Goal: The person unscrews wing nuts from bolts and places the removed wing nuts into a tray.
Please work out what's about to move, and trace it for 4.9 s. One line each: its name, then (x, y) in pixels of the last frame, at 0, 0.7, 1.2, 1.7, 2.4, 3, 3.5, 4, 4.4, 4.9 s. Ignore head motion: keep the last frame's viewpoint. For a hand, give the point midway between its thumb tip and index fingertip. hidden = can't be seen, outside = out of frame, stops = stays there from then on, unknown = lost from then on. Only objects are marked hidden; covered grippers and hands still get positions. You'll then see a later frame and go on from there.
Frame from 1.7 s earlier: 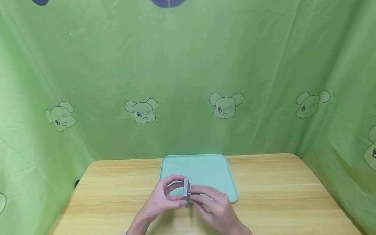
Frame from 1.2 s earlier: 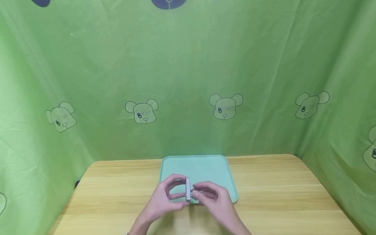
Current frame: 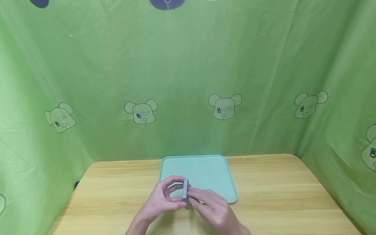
right hand: (201, 200) (200, 194) (203, 191) (203, 194) (201, 198) (202, 200) (201, 192) (203, 193) (204, 194) (202, 198)

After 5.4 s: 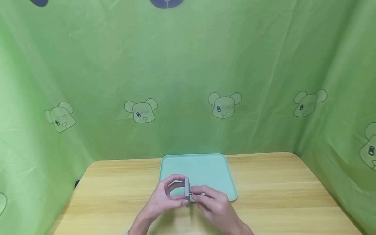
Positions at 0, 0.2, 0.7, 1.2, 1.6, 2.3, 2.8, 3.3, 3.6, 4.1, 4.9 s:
right hand: (201, 197) (201, 197) (199, 195) (205, 186) (204, 191) (202, 193) (202, 196) (202, 190) (204, 186) (205, 192) (204, 193)

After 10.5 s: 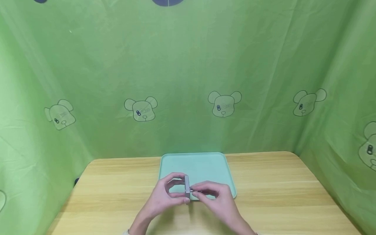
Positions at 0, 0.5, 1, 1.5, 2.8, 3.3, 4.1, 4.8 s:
gray plate with bolts: (187, 187) (188, 186) (191, 183) (189, 179) (188, 180) stops
metal wing nut: (194, 191) (194, 188) (198, 184) (197, 181) (196, 185) (193, 181) (191, 180) (194, 185)
left hand: (196, 187) (197, 185) (200, 181) (198, 178) (197, 181) (195, 179) stops
right hand: (203, 190) (203, 191) (205, 185) (211, 173) (204, 182) (202, 183) (199, 181) (202, 179)

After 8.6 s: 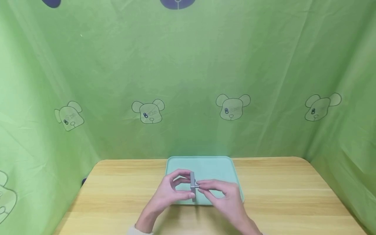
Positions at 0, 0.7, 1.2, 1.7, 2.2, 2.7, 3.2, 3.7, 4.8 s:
right hand: (208, 188) (208, 188) (212, 180) (209, 189) (209, 187) (209, 188) (209, 184) (212, 183) (210, 188)

